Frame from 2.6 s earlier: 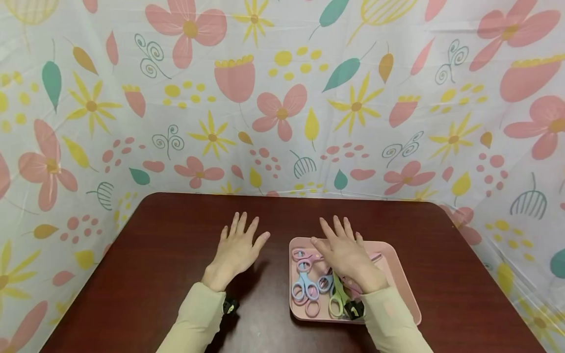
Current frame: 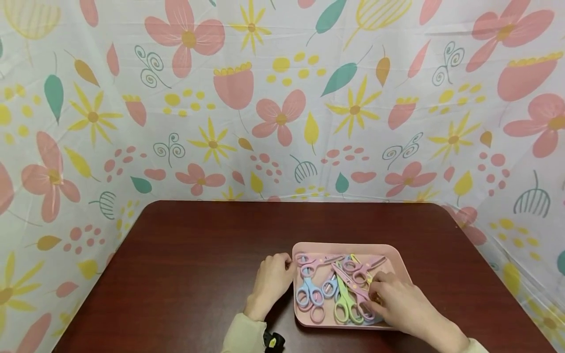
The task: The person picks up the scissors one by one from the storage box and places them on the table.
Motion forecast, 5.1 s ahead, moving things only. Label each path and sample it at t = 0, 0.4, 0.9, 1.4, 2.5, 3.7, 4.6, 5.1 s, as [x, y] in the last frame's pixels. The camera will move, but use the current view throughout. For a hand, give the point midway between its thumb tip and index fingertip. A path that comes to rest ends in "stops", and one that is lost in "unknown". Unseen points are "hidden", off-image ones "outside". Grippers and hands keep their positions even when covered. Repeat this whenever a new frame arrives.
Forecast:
pink scissors: [355, 288] [353, 286] [351, 287] [355, 284] [370, 222] [387, 219] stops
right hand: [376, 303] [376, 305] [382, 305] [383, 298] [391, 236] [400, 229] stops

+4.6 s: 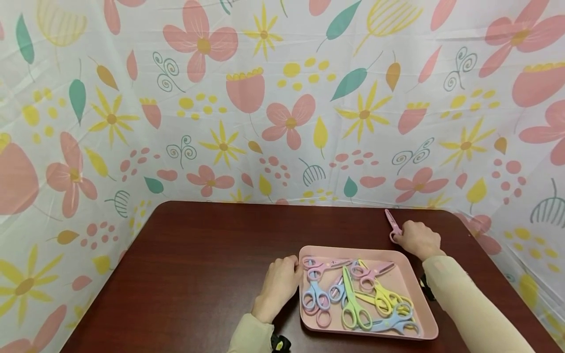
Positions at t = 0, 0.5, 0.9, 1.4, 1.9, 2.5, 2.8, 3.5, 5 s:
right hand: [409, 239] [409, 239] [408, 238] [407, 227] [405, 226] [396, 232] [387, 237] [370, 266] [368, 320]

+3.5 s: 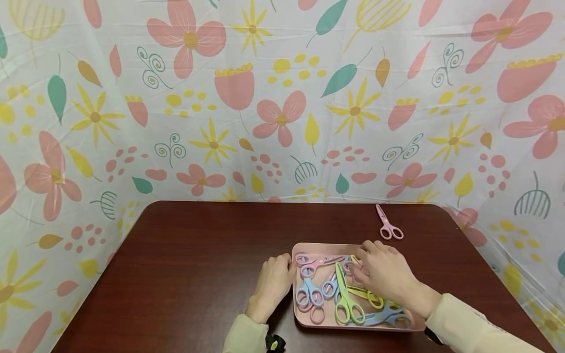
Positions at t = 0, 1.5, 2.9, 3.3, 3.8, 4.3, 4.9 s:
green scissors: [345, 299] [341, 290] [343, 268] [349, 247] [353, 236] [363, 222] [363, 220]
right hand: [362, 262] [361, 314] [369, 283] [369, 263] [371, 247] [381, 236] [379, 234]

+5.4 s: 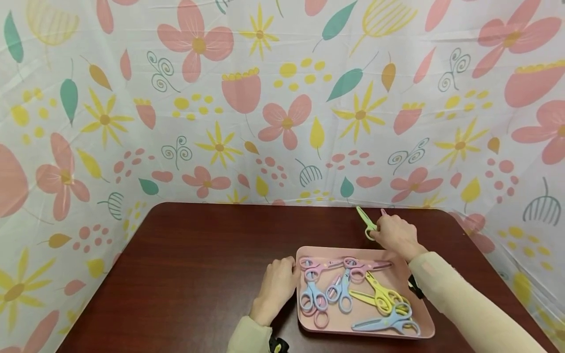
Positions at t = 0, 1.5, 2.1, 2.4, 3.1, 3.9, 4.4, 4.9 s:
right hand: [385, 237] [377, 230] [376, 230] [374, 230] [378, 226] [381, 233] [383, 239] [374, 253]

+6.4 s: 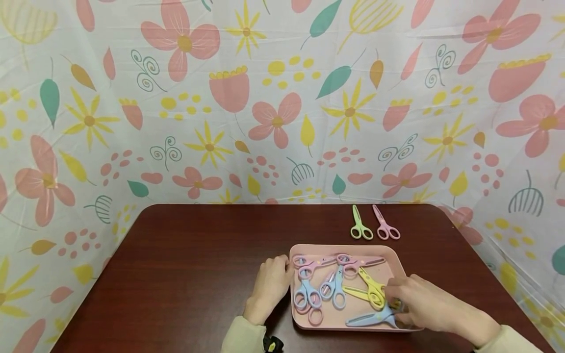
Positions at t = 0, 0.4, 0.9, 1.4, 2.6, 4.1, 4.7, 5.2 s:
light blue scissors: [381, 316] [381, 316] [381, 307] [377, 275] [344, 229] [330, 218] stops
right hand: [403, 313] [405, 319] [402, 308] [399, 284] [365, 240] [344, 224] [342, 226] [342, 229]

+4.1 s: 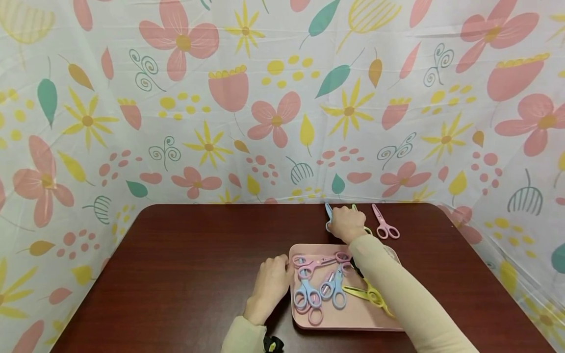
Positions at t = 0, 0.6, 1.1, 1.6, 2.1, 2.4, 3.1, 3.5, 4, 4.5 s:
green scissors: [365, 227] [365, 227] [365, 227] [365, 227] [356, 216] [352, 212] [359, 222] stops
right hand: [344, 223] [342, 225] [342, 229] [343, 225] [352, 220] [364, 225] [374, 242] [385, 260] [387, 280] [391, 289]

